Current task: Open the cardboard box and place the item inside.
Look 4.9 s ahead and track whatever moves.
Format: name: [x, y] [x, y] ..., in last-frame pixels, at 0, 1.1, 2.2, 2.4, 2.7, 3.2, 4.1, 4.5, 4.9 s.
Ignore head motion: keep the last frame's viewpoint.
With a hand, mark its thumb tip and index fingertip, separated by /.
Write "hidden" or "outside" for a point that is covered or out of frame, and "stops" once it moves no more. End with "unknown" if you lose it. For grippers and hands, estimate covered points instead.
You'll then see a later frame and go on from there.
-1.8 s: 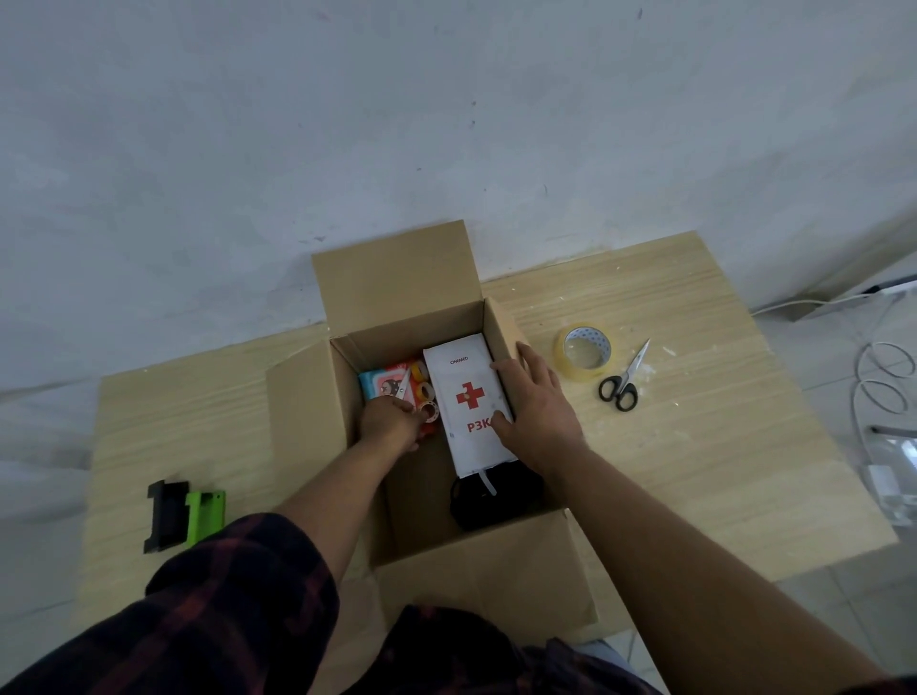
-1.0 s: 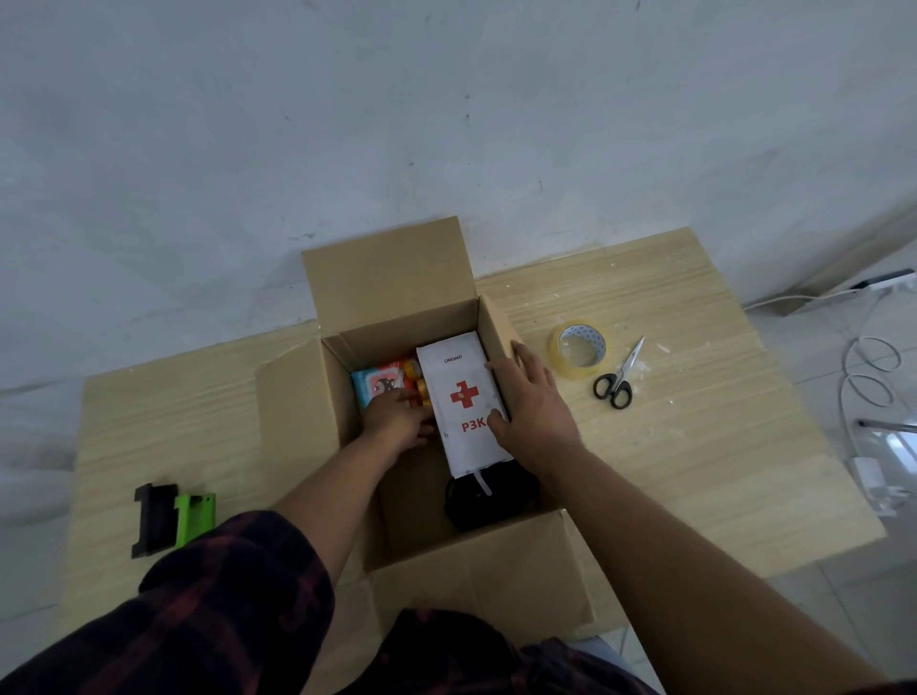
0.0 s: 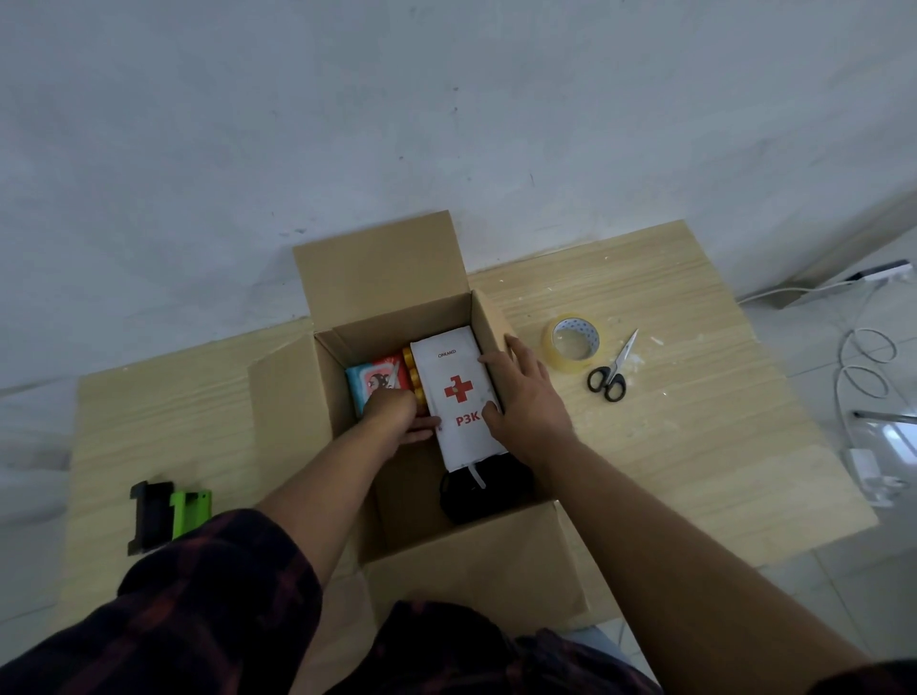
green plastic holder: [191, 512] [191, 512] [191, 512] [191, 512] [191, 512] [185, 531] [161, 492] [233, 429] [405, 438]
black plastic holder: [150, 516] [150, 516] [162, 508] [164, 507] [177, 501] [190, 509] [163, 472] [192, 413] [319, 391]
small pink-handled scissors: [383, 384] [379, 407] stops
left hand: [412, 400]/[420, 398] [246, 518]/[256, 502] unknown
right hand: [485, 403]/[485, 356] [331, 482]/[318, 452] [115, 549]/[152, 528] [126, 517]/[162, 515] [139, 498]/[171, 508] [157, 496]/[166, 524] [177, 490]/[159, 480] [267, 431]/[262, 409] [425, 439]/[423, 426]

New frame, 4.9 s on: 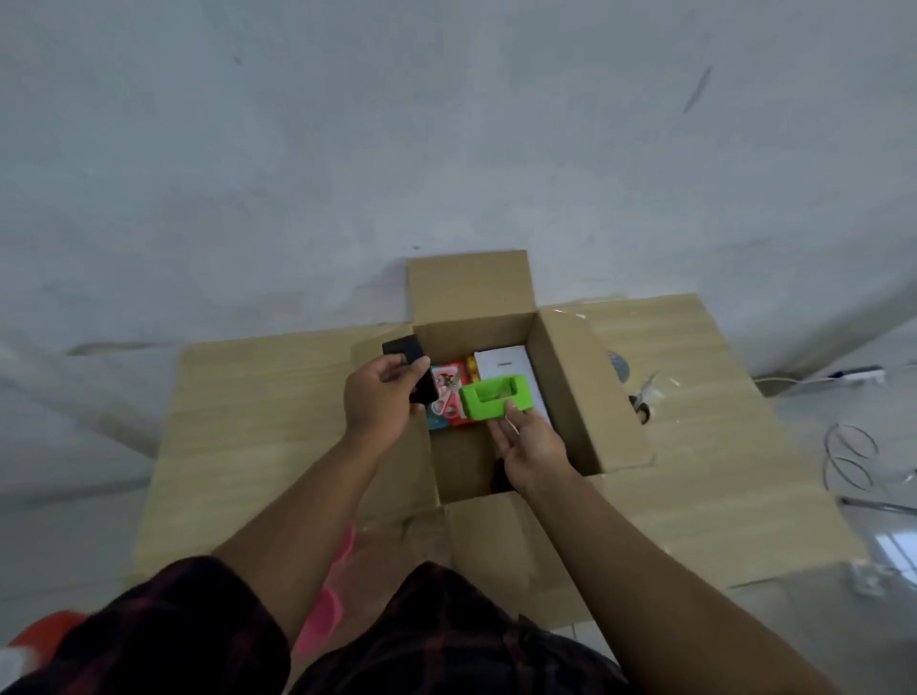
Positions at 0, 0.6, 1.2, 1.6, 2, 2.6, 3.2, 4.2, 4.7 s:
green plastic holder: [497, 397] [467, 424] stops
black plastic holder: [411, 368] [439, 397] [441, 397] [447, 402] [461, 421] [478, 445] [477, 439] [468, 455] [472, 449]
left hand: [424, 364]/[408, 363] [447, 387]/[429, 391] [450, 389]/[436, 395] [453, 395]/[442, 395] [459, 412]/[456, 413] [476, 439]/[475, 434] [440, 443]/[412, 397] [435, 448]/[411, 398] [433, 447]/[406, 400]
right hand: [503, 409]/[502, 400] [474, 437]/[478, 429] [462, 442]/[464, 435] [468, 434]/[465, 427] [489, 400]/[482, 409] [491, 430]/[491, 428] [499, 450]/[501, 442] [479, 459]/[489, 455] [484, 459]/[486, 450]

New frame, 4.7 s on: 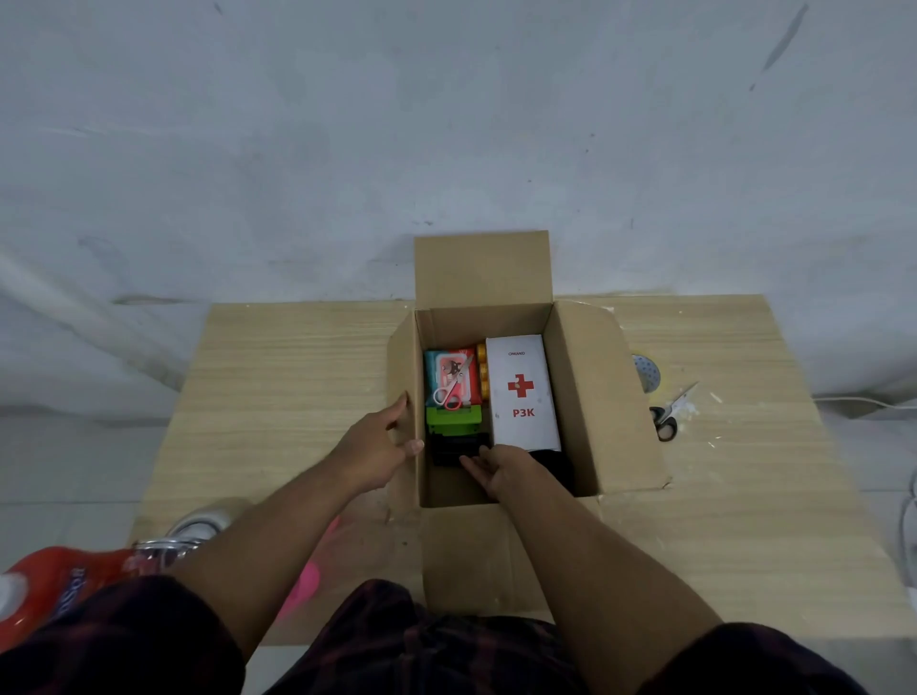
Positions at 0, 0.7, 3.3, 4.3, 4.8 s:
pink plastic cup: hidden hidden [355, 440] [331, 484] [335, 481]
pink plastic cup: [304, 585] [304, 585] [332, 514] [317, 507] [320, 501]
left hand: [419, 440]/[399, 386] [419, 440]/[398, 387] [301, 526]/[311, 531] [259, 473]/[266, 465] [279, 510]/[284, 474]
right hand: [476, 457]/[482, 447] [469, 445]/[465, 458] [354, 469]/[360, 466] [343, 491]/[336, 478] [317, 526]/[314, 444]

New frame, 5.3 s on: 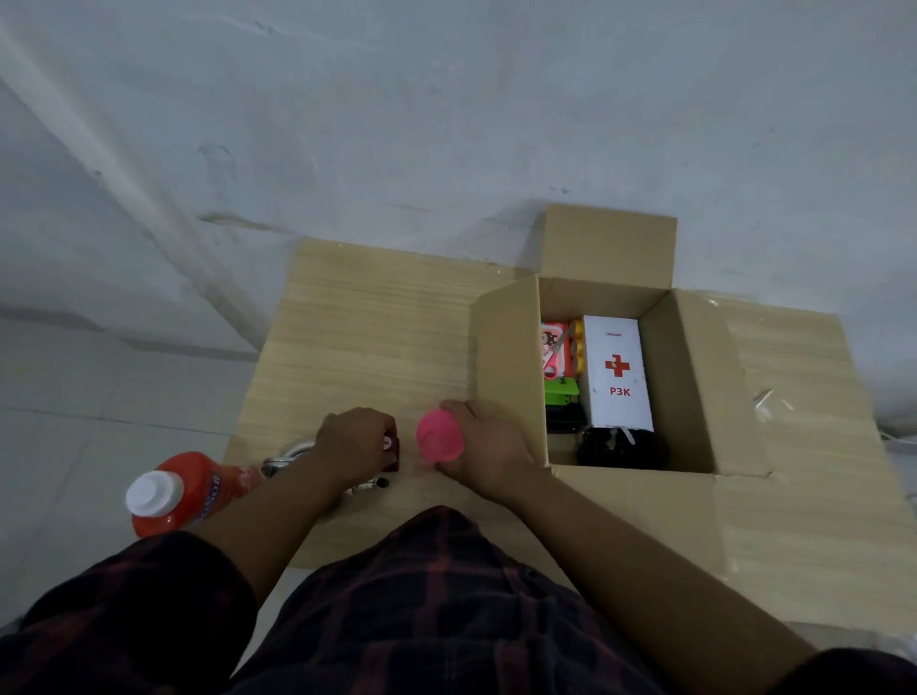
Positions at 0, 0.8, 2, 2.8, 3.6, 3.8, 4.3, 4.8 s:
pink plastic cup: [440, 434] [629, 382] [598, 434] [592, 440] [586, 438] [585, 439] [592, 441] [592, 441]
pink plastic cup: [440, 447] [586, 378] [582, 450] hidden hidden hidden hidden hidden
small dark red bottle: [390, 449] [536, 367] hidden hidden hidden hidden [550, 446] [550, 446]
left hand: [394, 448]/[391, 436] [527, 376]/[519, 351] [557, 440]/[543, 427] [566, 433]/[571, 406] [574, 426]/[571, 414] [574, 430]/[575, 383] [547, 428]/[559, 399] [416, 442]/[429, 416]
right hand: [433, 464]/[445, 400] [608, 386]/[660, 367] [591, 458]/[590, 405] [588, 440]/[582, 416] [607, 434]/[597, 428] [607, 435]/[601, 428] [598, 421]/[596, 397] [482, 418]/[458, 408]

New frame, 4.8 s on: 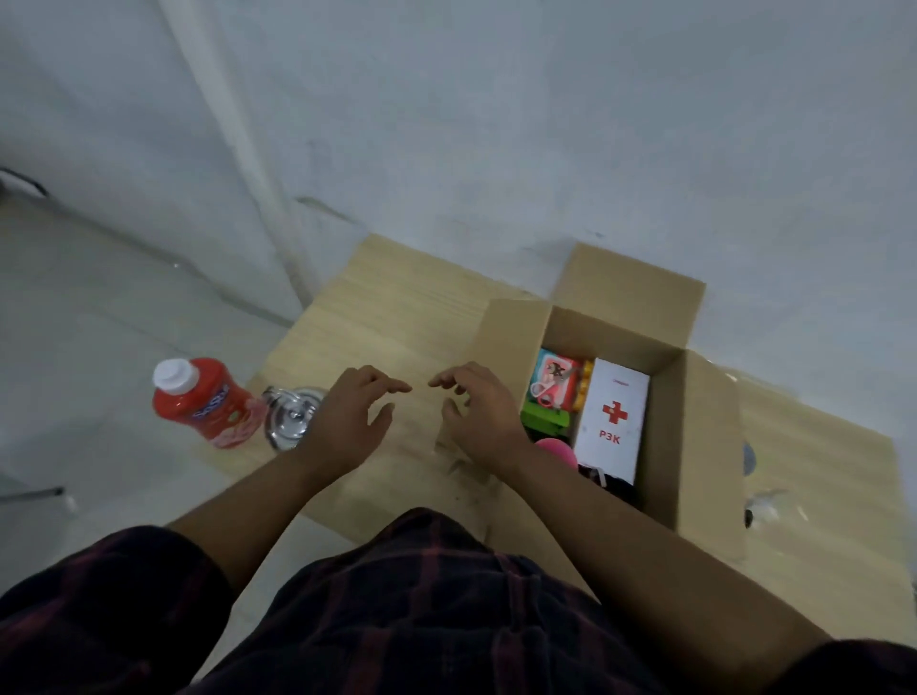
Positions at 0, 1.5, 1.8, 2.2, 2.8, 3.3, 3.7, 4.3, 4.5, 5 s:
stainless steel kettle: [295, 418] [363, 348] [446, 339] [548, 357] [597, 397] [602, 378] [584, 384] [603, 388] [573, 380] [563, 369]
left hand: [388, 408]/[407, 388] [349, 305]/[341, 315] [445, 282]/[437, 291] [588, 317]/[577, 322] [647, 359]/[633, 364] [601, 314]/[593, 299] [586, 376]/[559, 362] [531, 419]/[521, 359] stops
right hand: [451, 402]/[431, 386] [438, 358]/[432, 329] [491, 336]/[509, 319] [589, 384]/[570, 405] [626, 412]/[586, 403] [643, 373]/[593, 381] [623, 370]/[590, 391] [626, 385]/[609, 405] [600, 370]/[583, 397] [593, 359]/[583, 399]

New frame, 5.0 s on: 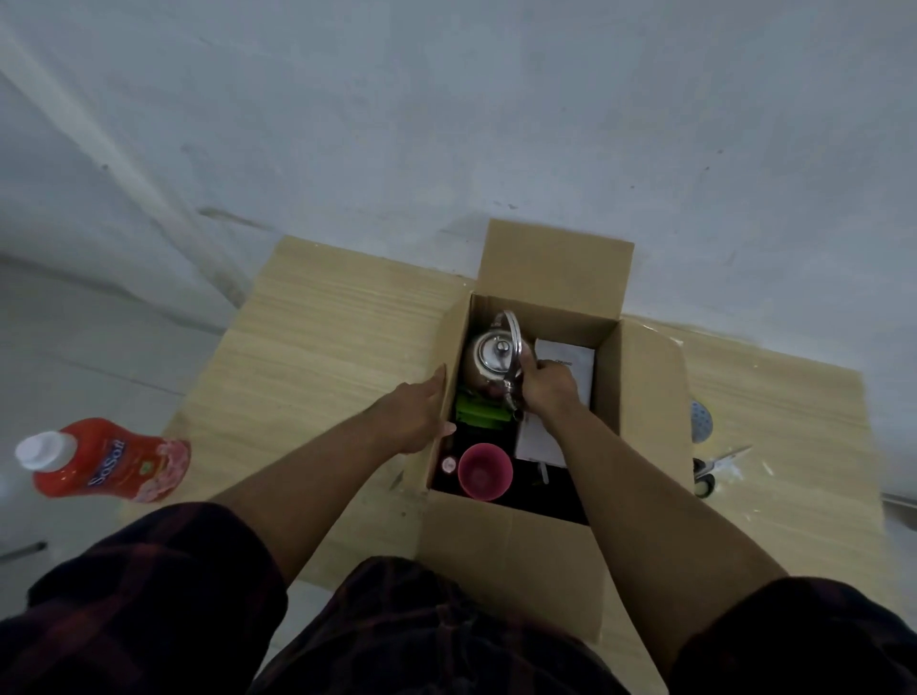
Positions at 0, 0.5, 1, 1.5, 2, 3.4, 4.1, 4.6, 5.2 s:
stainless steel kettle: [497, 361] [497, 356] [497, 355] [495, 352] [494, 364] [475, 382] [475, 382] [475, 382] hidden
red detergent bottle with white cap: [106, 461] [106, 461] [106, 461] [106, 461] [106, 461] [106, 461] [121, 454] [194, 316] [459, 338]
left hand: [453, 427]/[440, 361] [452, 427]/[439, 362] [454, 427]/[439, 362] [453, 427]/[438, 360] [452, 425]/[440, 360] [137, 393]/[130, 366] [110, 430]/[95, 425] [196, 302]/[122, 281] [446, 341]/[393, 322]
right hand: [526, 347]/[524, 389] [529, 335]/[534, 330] [490, 386]/[470, 331] [478, 379]/[478, 332] [536, 387]/[502, 369] [224, 413]/[173, 373] [196, 425]/[146, 389] [281, 384]/[305, 322] [454, 340]/[469, 347]

